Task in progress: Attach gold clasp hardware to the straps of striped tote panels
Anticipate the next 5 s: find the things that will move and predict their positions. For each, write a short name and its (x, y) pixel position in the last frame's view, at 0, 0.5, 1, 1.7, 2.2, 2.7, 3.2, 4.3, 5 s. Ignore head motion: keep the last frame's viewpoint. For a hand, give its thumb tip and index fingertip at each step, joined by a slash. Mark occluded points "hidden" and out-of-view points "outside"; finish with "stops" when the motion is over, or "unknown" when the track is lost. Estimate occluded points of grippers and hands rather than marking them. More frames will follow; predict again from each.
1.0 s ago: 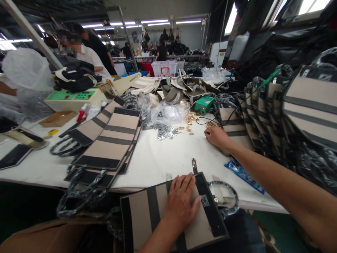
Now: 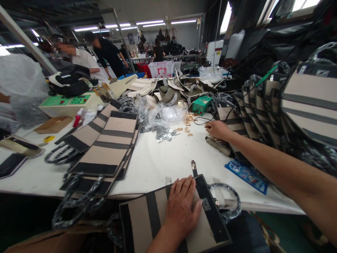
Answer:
beige and black striped tote panel with handles: (173, 220) (174, 213) (175, 221) (172, 222) (173, 213) (172, 215) (172, 215) (174, 208) (176, 211)
hand tool with tape-wrapped handle: (219, 146) (219, 146) (219, 146) (215, 142) (204, 158) stops
right hand: (207, 129)/(205, 129) (193, 128)/(192, 127) (198, 136)/(196, 134) (211, 141)/(210, 139) (197, 150)/(197, 146) (213, 153)/(219, 145) (213, 158)/(216, 149) (212, 160)/(213, 150) (212, 156)/(212, 149)

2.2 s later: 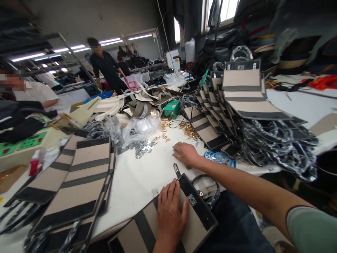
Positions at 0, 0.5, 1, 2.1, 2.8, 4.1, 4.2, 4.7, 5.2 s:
beige and black striped tote panel with handles: (163, 223) (163, 226) (163, 227) (164, 218) (165, 220) (166, 231) (168, 232) stops
left hand: (182, 197)/(180, 183) (183, 198)/(180, 183) (183, 198)/(180, 183) (183, 198)/(179, 183) (182, 199)/(179, 184) (187, 201)/(181, 184) (188, 201)/(181, 183) (188, 200)/(181, 183) (182, 188)/(182, 183)
right hand: (176, 153)/(175, 149) (191, 151)/(195, 141) (192, 155)/(193, 146) (191, 157)/(191, 148) (190, 154)/(190, 147) (185, 165)/(185, 166) (185, 178)/(184, 179) (186, 183)/(181, 186) (184, 181)/(183, 183)

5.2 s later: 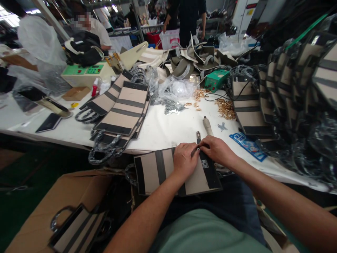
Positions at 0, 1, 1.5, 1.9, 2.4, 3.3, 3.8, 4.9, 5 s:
hand tool with tape-wrapped handle: (208, 127) (207, 125) (216, 134) (213, 136) (208, 138) (201, 135) (202, 134) (204, 136) (212, 134)
left hand: (199, 150)/(199, 146) (199, 149)/(200, 150) (198, 148)/(200, 149) (198, 148)/(200, 148) (197, 146)/(192, 146) stops
right hand: (202, 147)/(200, 148) (203, 126)/(208, 117) (219, 117)/(220, 125) (209, 125)/(212, 134) (200, 132)/(205, 140) (196, 127)/(203, 137) (192, 130)/(198, 138) (198, 130)/(203, 137) (201, 129)/(207, 136)

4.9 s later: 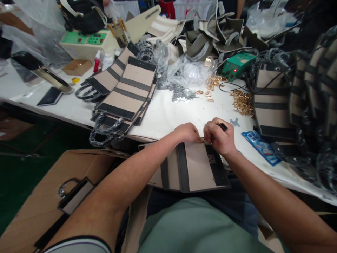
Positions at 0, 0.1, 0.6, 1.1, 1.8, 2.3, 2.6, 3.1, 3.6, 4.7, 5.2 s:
beige and black striped tote panel with handles: (183, 166) (182, 166) (181, 169) (182, 153) (228, 180) (283, 192) outside (273, 232) (248, 159) (184, 168) (184, 163)
hand tool with tape-wrapped handle: (217, 131) (228, 129) (215, 132) (214, 125) hidden hidden hidden (225, 132) stops
square silver clasp backing plate: (212, 159) (212, 159) (212, 159) (212, 159) (280, 146) outside (304, 157) (220, 175) (235, 80) (204, 168) (209, 158)
small narrow silver metal plate: hidden (207, 144) (207, 144) (207, 144) (252, 117) (286, 107) (239, 168) (202, 193) hidden hidden (207, 142)
left hand: (203, 141)/(197, 140) (204, 141)/(197, 139) (202, 142)/(196, 141) (199, 142)/(194, 140) (256, 123)/(227, 125) (305, 124)/(259, 123) (252, 132)/(233, 120) (212, 184)/(211, 176) (189, 87)/(179, 84) (208, 157)/(210, 156) (209, 149)/(213, 138)
right hand: (211, 123)/(216, 132) (216, 122)/(222, 131) (207, 126)/(210, 136) (211, 125)/(212, 123) (288, 189)/(255, 160) outside/(298, 162) unknown

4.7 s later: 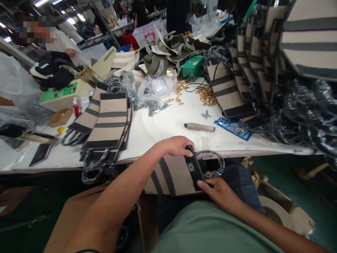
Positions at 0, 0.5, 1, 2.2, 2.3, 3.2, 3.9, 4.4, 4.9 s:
beige and black striped tote panel with handles: (173, 174) (170, 169) (169, 171) (169, 171) (169, 171) (171, 170) (170, 169) stops
hand tool with tape-wrapped handle: (200, 127) (200, 127) (200, 127) (200, 127) (200, 127) (197, 123) (200, 144) (195, 148) (190, 148)
square silver clasp backing plate: (191, 167) (192, 156) stops
left hand: (190, 155)/(193, 154) (189, 148)/(190, 138) (197, 189)/(190, 157) (197, 186)/(195, 162) (197, 186)/(195, 161) (195, 189)/(195, 161) (196, 188)/(195, 161) (195, 186)/(194, 161) (195, 187)/(192, 162)
right hand: (199, 181)/(202, 195) (200, 163)/(196, 175) (199, 165)/(201, 178) (199, 165)/(206, 179) (199, 166)/(206, 179) (193, 126)/(191, 122) (199, 130)/(203, 138) (182, 146)/(189, 152) (180, 140)/(192, 150)

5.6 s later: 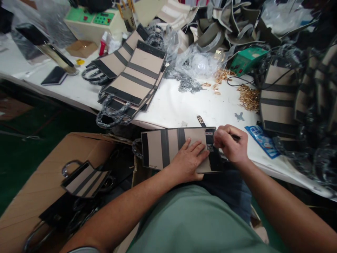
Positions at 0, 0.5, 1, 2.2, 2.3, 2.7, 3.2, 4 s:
beige and black striped tote panel with handles: (182, 150) (182, 148) (183, 150) outside (300, 237) (248, 181) (246, 183) (263, 181)
hand tool with tape-wrapped handle: (227, 139) (239, 138) (235, 188) (284, 164) (292, 160) (205, 129) (204, 129) (280, 141)
square silver clasp backing plate: (210, 148) (210, 148) (209, 146) (321, 251) (252, 189) (206, 149) (204, 150) (213, 149)
small narrow silver metal plate: (209, 134) (209, 134) (207, 132) (240, 234) hidden hidden hidden hidden
left hand: (203, 175)/(209, 152) (203, 175)/(208, 152) (202, 174)/(209, 152) outside/(268, 242) (238, 218)/(218, 205) (206, 162)/(201, 163) (203, 157)/(202, 156) (214, 156)/(213, 154)
right hand: (218, 130)/(224, 143) (222, 129)/(225, 141) (228, 164)/(224, 173) unknown

